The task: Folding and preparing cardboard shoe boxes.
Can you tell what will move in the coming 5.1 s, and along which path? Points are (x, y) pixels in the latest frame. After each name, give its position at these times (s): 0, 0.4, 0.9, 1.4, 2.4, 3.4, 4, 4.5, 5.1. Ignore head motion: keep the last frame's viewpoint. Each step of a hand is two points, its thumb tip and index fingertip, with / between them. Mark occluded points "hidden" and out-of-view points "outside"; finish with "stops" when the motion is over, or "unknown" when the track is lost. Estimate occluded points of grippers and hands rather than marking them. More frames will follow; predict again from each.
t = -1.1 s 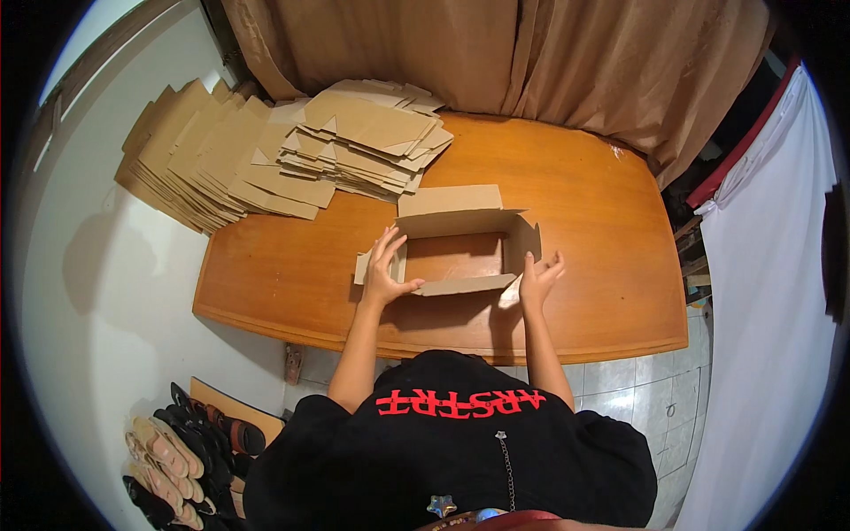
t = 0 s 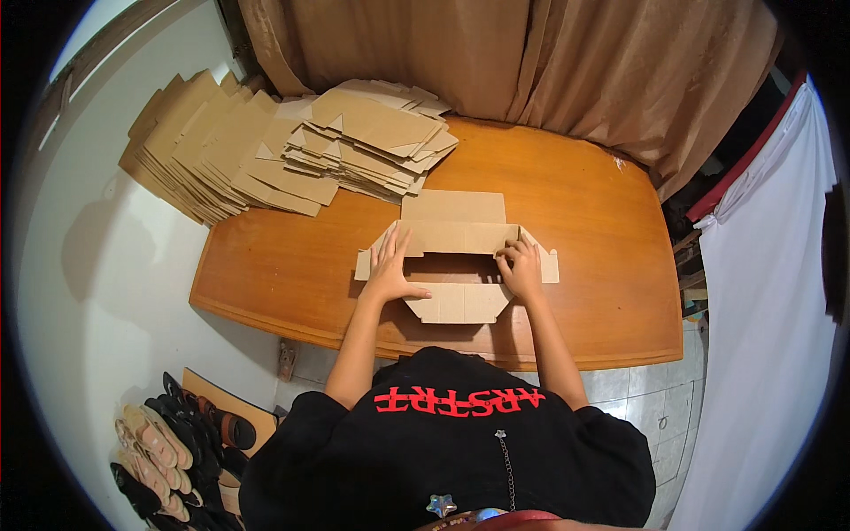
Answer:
brown cardboard shoe box: (456, 262) (457, 261) (455, 260) (453, 260) (453, 261) (455, 251) (454, 249) (473, 246) (428, 233)
left hand: (427, 300)/(408, 232) (455, 301)/(448, 255) (457, 298)/(437, 251) (448, 292)/(430, 250) (443, 301)/(428, 257) (428, 257)/(404, 234) (413, 257)/(385, 244) (436, 263)/(417, 255) (474, 299)/(486, 269)
right hand: (501, 259)/(502, 255) (551, 250)/(565, 241) (495, 249)/(517, 231) (482, 261)/(515, 231) (479, 254)/(513, 228) (483, 255)/(510, 231) (488, 249)/(518, 229) (523, 255)/(550, 253) (514, 234)/(521, 234)

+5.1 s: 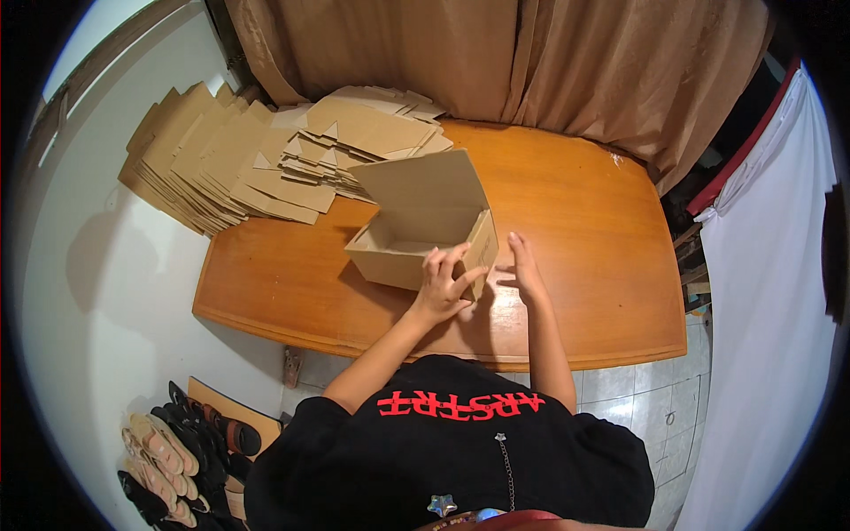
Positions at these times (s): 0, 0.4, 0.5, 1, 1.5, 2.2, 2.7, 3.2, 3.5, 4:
brown cardboard shoe box: (425, 236) (435, 240) (437, 240) (441, 247) (441, 261) (447, 256) (441, 256) (423, 257) (417, 260) (414, 265)
left hand: (472, 301)/(483, 271) (466, 304)/(460, 277) (436, 290)/(418, 264) (395, 275)/(373, 254) (394, 274)/(374, 262) (422, 277)/(391, 254) (401, 269)/(381, 251) (385, 258)/(353, 250) (402, 271)/(370, 267) (395, 274)/(372, 264)
right hand: (511, 235)/(519, 235) (482, 260)/(492, 253) (486, 260)/(495, 251) (506, 220)/(512, 218) (514, 244)/(508, 243) (481, 287)/(490, 265) (488, 290)/(492, 281) (473, 268)/(485, 244) (467, 274)/(479, 247) (460, 283)/(471, 258)

